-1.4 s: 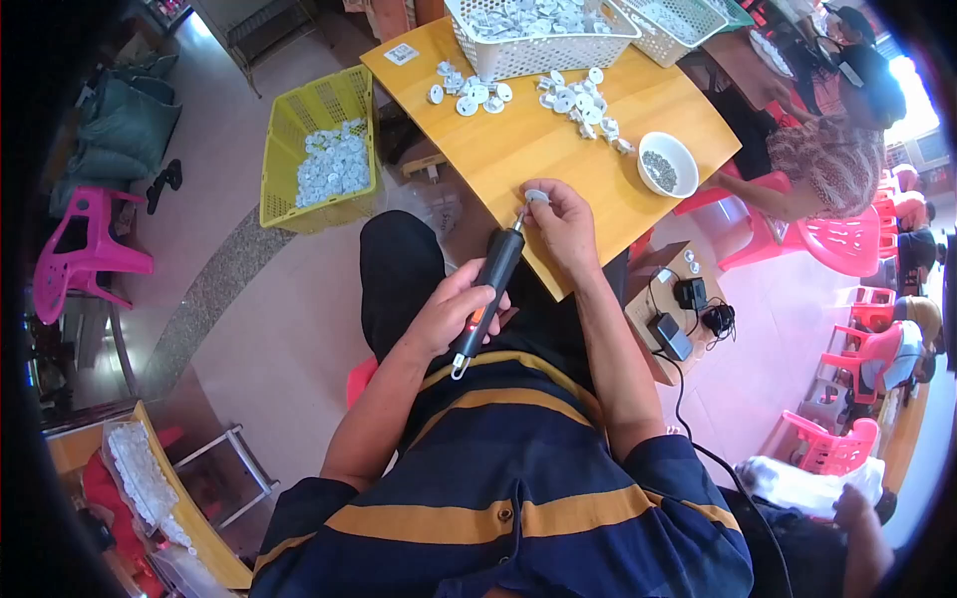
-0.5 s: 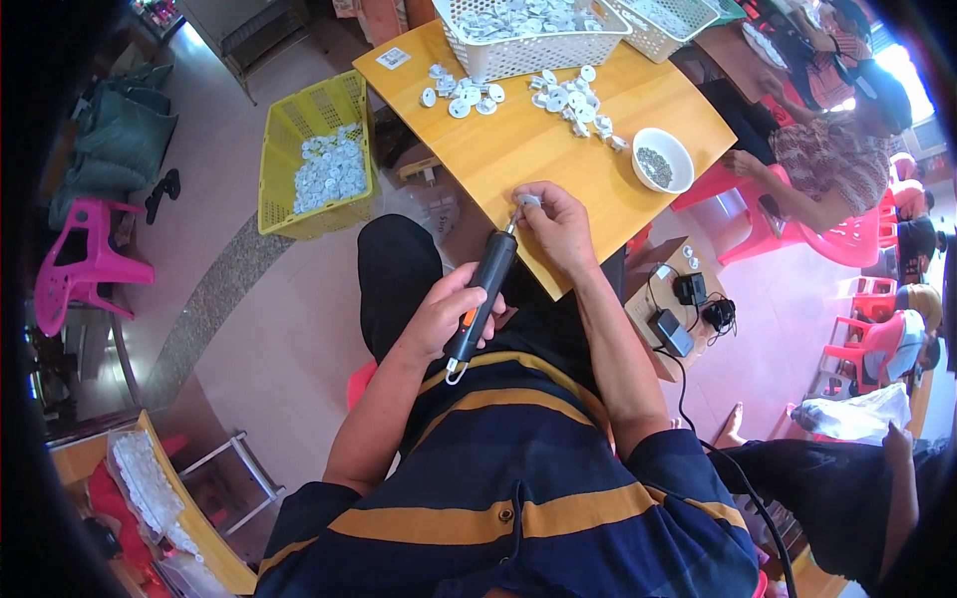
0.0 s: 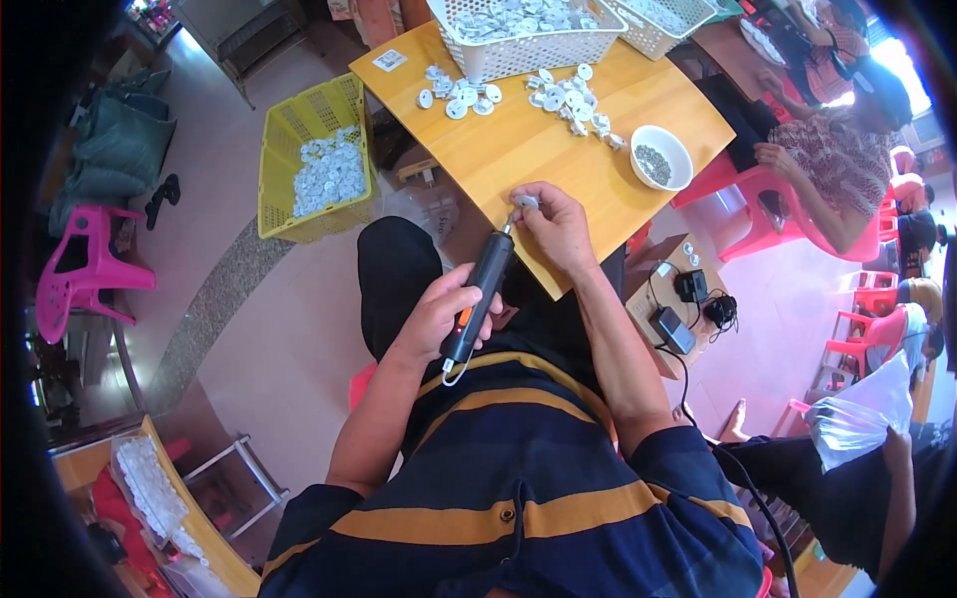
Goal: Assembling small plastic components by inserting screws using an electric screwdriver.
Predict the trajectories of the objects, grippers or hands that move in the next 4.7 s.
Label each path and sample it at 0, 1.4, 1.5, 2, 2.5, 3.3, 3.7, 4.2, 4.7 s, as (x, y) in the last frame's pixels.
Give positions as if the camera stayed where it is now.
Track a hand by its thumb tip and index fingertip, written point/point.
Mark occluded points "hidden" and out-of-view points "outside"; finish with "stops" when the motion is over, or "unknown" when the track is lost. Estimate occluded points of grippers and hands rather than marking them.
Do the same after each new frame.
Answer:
round white plastic component: (526, 203) (524, 203) (524, 203) (519, 202) (519, 197) (554, 197) (520, 168) hidden hidden
right hand: (522, 205)/(512, 195) (523, 206)/(511, 197) (522, 206)/(511, 197) (515, 206)/(506, 198) (515, 199)/(508, 190) (552, 195)/(548, 182) (520, 178)/(517, 158) (586, 133)/(588, 122) (647, 152)/(648, 152)

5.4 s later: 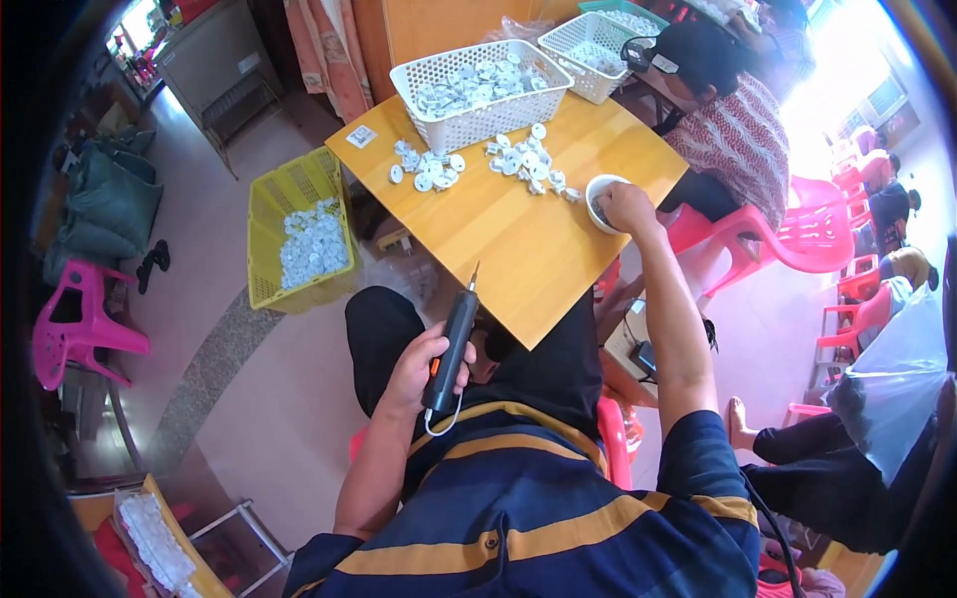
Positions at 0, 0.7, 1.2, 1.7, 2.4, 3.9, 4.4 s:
round white plastic component: (537, 187) (537, 187) (537, 187) (537, 187) (537, 187) (530, 230) (517, 246)
left hand: (444, 340)/(468, 328) (449, 343)/(470, 329) (457, 347)/(474, 324) stops
right hand: (603, 197)/(608, 198) (519, 233)/(521, 229) (506, 246)/(503, 241) (500, 251)/(498, 244) (491, 246)/(486, 239) (516, 235)/(524, 225) (506, 242)/(506, 229)

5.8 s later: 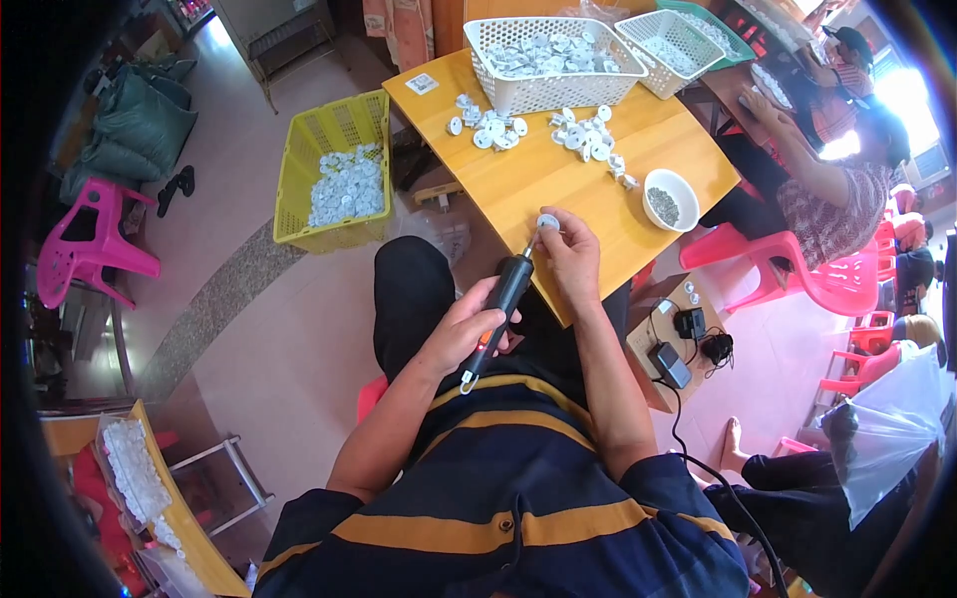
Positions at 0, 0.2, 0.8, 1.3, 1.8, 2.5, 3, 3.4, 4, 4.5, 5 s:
black electric screwdriver: (498, 314) (498, 314) (496, 315) (494, 316) (494, 315) (494, 315) (493, 315) (494, 316) (481, 303) stops
round white plastic component: (547, 224) (546, 226) (544, 226) (540, 231) (541, 232) (539, 235) (539, 236) (540, 236) (535, 183) hidden hidden
right hand: (544, 224)/(542, 211) (542, 227)/(540, 215) (542, 230)/(538, 217) (537, 231)/(533, 221) (537, 234)/(532, 224) (536, 235)/(532, 223) (536, 236)/(531, 224) (536, 237)/(531, 225) (536, 193)/(538, 172) (628, 161)/(628, 150) (654, 195)/(657, 195)

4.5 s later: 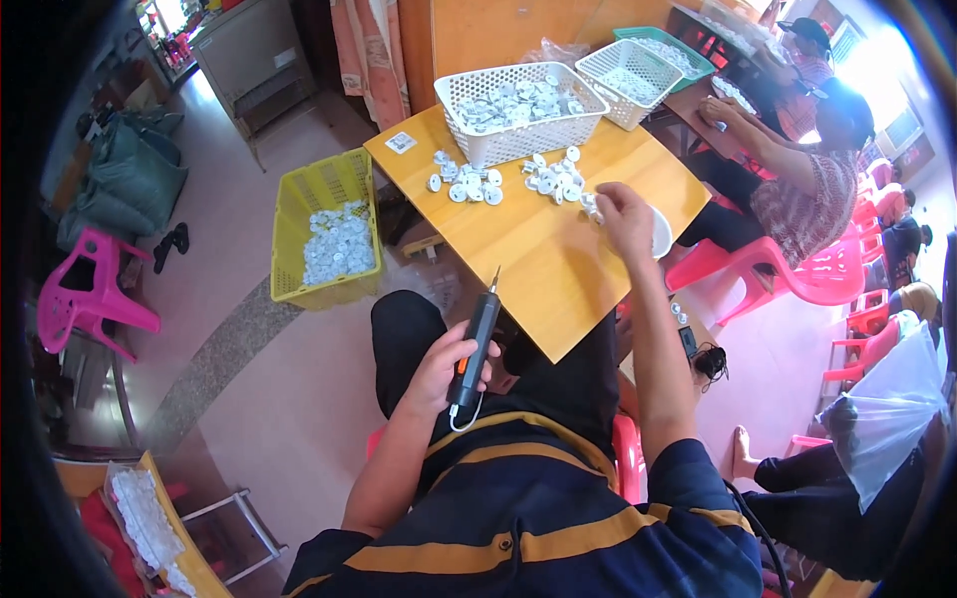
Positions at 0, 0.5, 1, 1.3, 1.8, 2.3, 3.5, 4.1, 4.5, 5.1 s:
black electric screwdriver: (474, 348) (475, 350) (477, 353) (488, 357) (489, 360) (490, 361) (489, 358) (487, 356) (487, 356) hidden
round white plastic component: (597, 217) (597, 217) (597, 217) (597, 217) (597, 217) (597, 217) (597, 217) (598, 215) (595, 227) (554, 252)
left hand: (472, 343)/(490, 325) (477, 349)/(490, 328) (479, 352)/(491, 332) (488, 357)/(503, 334) (492, 359)/(505, 336) stops
right hand: (598, 198)/(597, 187) (629, 225)/(632, 225) (631, 205)/(631, 210) (549, 251)/(545, 252) (532, 264)/(532, 258) (530, 268)/(531, 264) (591, 245)/(588, 237) (596, 219)/(606, 210) (591, 224)/(596, 222) (551, 254)/(550, 238)

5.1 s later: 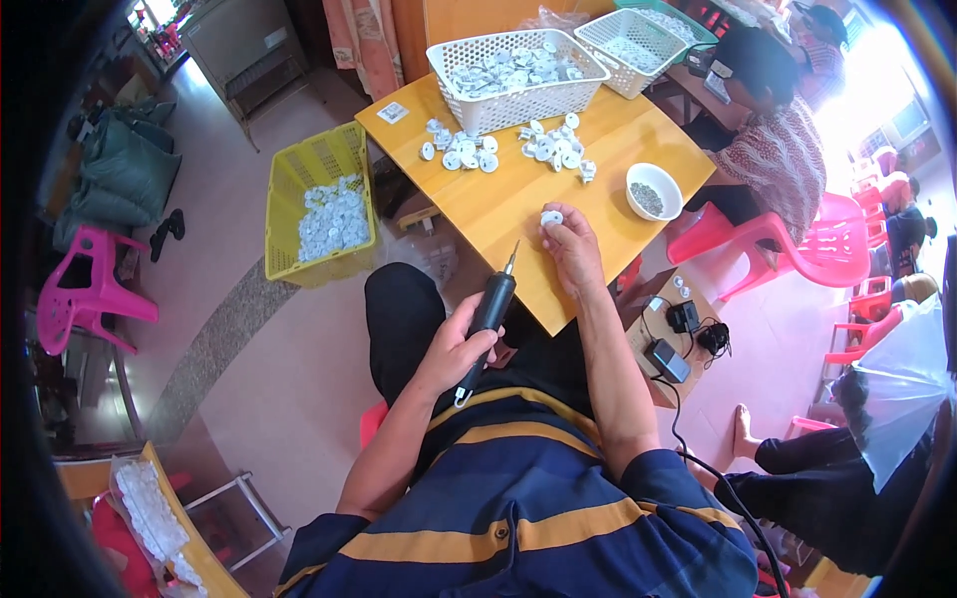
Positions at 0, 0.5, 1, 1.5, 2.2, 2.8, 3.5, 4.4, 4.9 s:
round white plastic component: (552, 220) (543, 221) (525, 234) (524, 235) (521, 237) (521, 238) (520, 238) (526, 249) (524, 253)
right hand: (549, 223)/(548, 206) (539, 225)/(538, 209) (521, 237)/(518, 221) (519, 237)/(516, 224) (517, 237)/(513, 226) (517, 239)/(515, 225) (518, 242)/(513, 228) (526, 226)/(518, 240) (520, 235)/(516, 249)

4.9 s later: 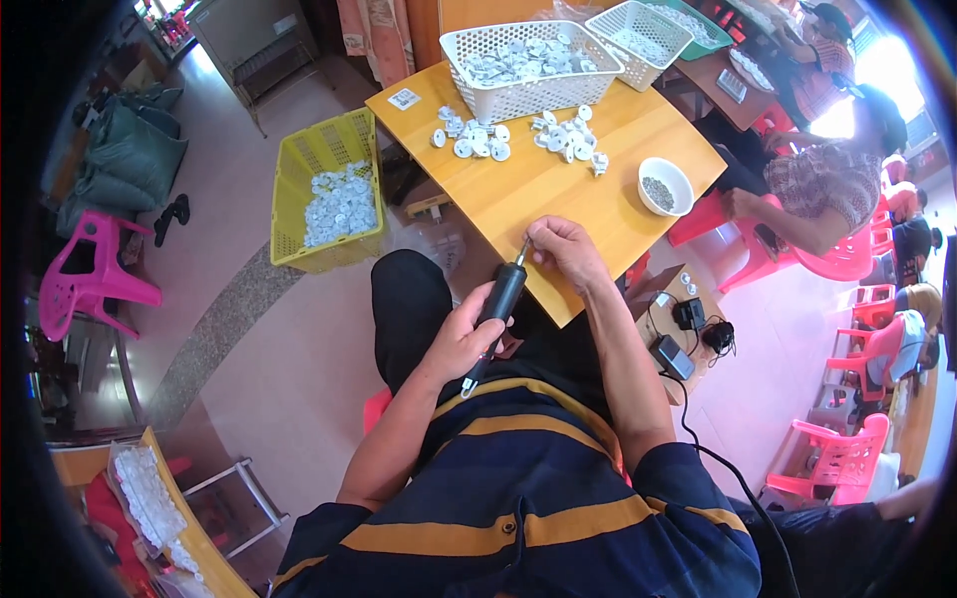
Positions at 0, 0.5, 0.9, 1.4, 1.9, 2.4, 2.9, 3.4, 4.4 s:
right hand: (531, 224)/(527, 238) (532, 230)/(524, 241) (540, 235)/(530, 233) (540, 234)/(535, 224) (539, 237)/(533, 226) (538, 238)/(532, 227) (537, 241)/(531, 231) stops

